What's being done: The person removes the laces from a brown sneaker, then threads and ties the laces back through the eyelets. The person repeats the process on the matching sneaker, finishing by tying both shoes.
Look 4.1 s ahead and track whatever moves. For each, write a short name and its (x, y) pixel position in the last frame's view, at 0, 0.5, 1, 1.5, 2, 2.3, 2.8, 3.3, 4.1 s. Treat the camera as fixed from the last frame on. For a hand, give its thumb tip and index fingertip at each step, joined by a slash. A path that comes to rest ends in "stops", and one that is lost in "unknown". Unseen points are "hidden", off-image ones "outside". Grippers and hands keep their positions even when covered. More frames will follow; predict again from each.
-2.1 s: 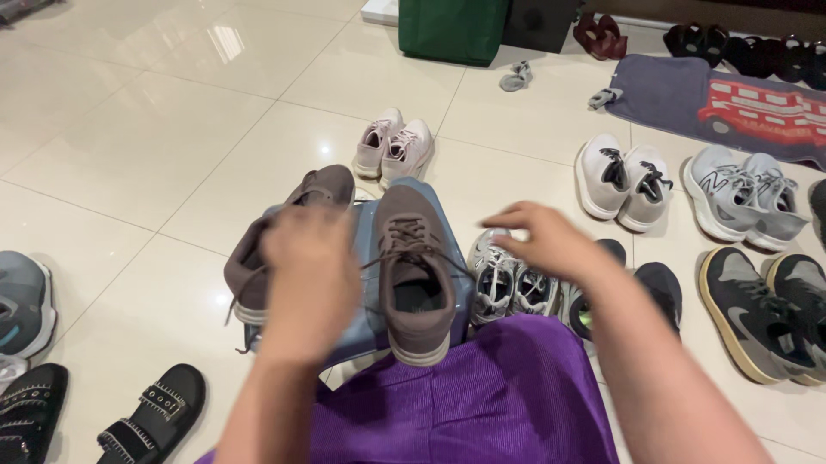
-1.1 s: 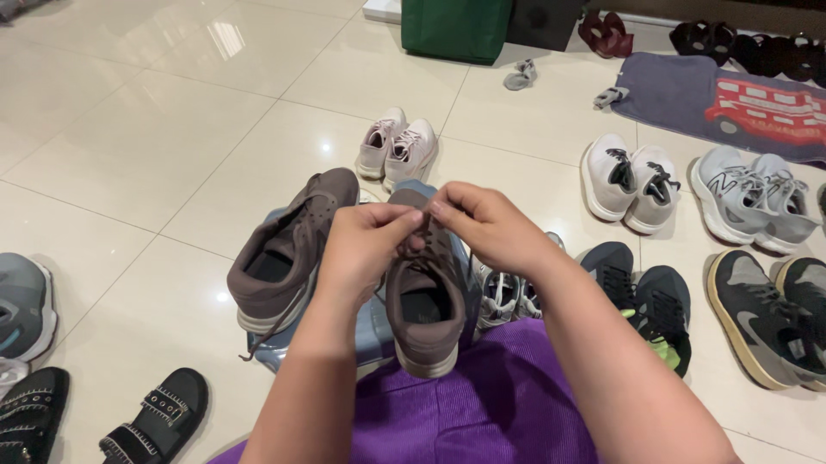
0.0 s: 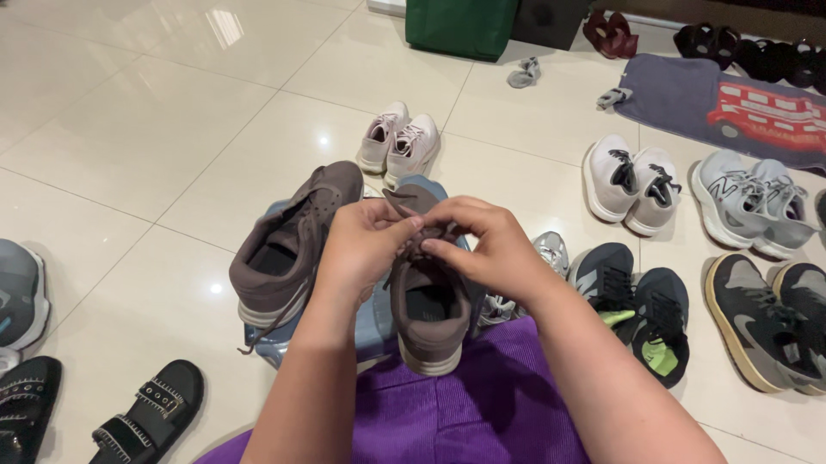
brown sneaker: (429, 284) (429, 284) (429, 284) (429, 284) (429, 284) (429, 284) (436, 265) (573, 188) (546, 198)
brown shoelace: (421, 236) (414, 237) (425, 236) (424, 243) (428, 251) (419, 253) (437, 248) (576, 181) (551, 189)
left hand: (416, 219)/(416, 221) (413, 248)/(389, 217) (413, 252)/(420, 240) (420, 266)/(418, 256) (392, 308)/(391, 301) (390, 296)/(382, 295) (445, 316)/(449, 302) (551, 266)/(549, 228) (359, 262)/(331, 220)
right hand: (432, 244)/(427, 225) (439, 261)/(416, 232) (433, 238)/(424, 250) (448, 250)/(437, 246) (459, 236)/(475, 237) (450, 272)/(451, 263) (475, 348)/(474, 319) (564, 226)/(568, 214) (542, 228)/(547, 214)

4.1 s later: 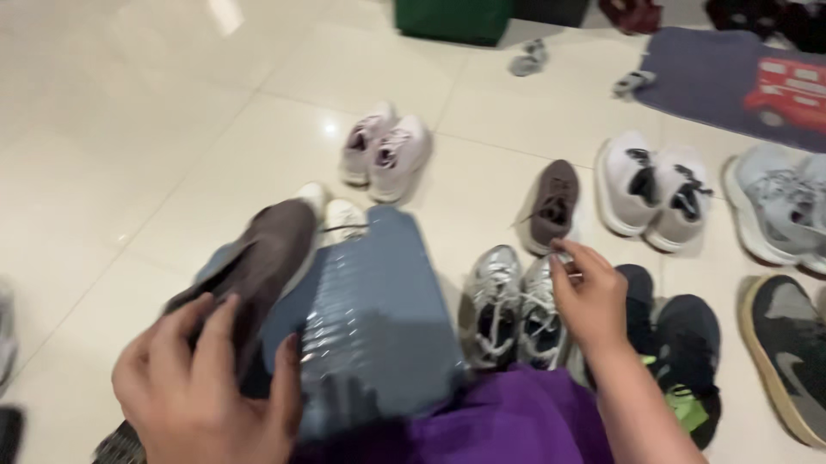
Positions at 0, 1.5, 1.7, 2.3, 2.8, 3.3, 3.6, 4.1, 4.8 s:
brown sneaker: (248, 286) (298, 303) (288, 307) (284, 312) (299, 340) (287, 352) (295, 348) (291, 354) (294, 357)
brown shoelace: hidden (371, 214) (442, 227) (492, 255) (323, 373) (376, 326) (378, 330) (372, 344) (368, 351)
left hand: (295, 348)/(248, 301) (284, 263)/(297, 240) (282, 271)/(296, 246) (261, 298)/(266, 258) (273, 333)/(291, 307) (343, 351)/(333, 344) (340, 360)/(334, 349) (333, 372)/(337, 361) (351, 372)/(340, 374)
right hand: (548, 260)/(553, 242) (494, 131)/(505, 152) (650, 163)/(642, 166) outside (383, 324)/(381, 306) (387, 332)/(384, 312) (389, 338)/(388, 324) (379, 352)/(381, 343) (377, 369)/(370, 358)

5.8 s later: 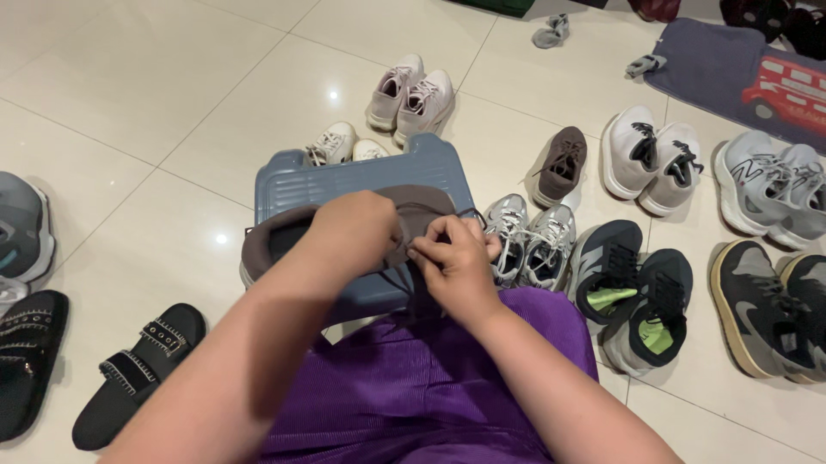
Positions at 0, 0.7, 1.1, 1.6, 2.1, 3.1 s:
brown shoelace: (404, 260) (402, 245) (376, 228) (240, 217) (314, 223) (387, 257)
left hand: (385, 242)/(390, 240) (384, 271)/(387, 266) (348, 230)/(344, 224) (3, 224)/(13, 212) (164, 250)/(163, 226) (356, 259)/(353, 253)
right hand: (413, 253)/(414, 248) (411, 270)/(406, 243) (421, 261)/(401, 231) (420, 262)/(400, 236) (421, 248)/(409, 224) (408, 230)/(411, 247)

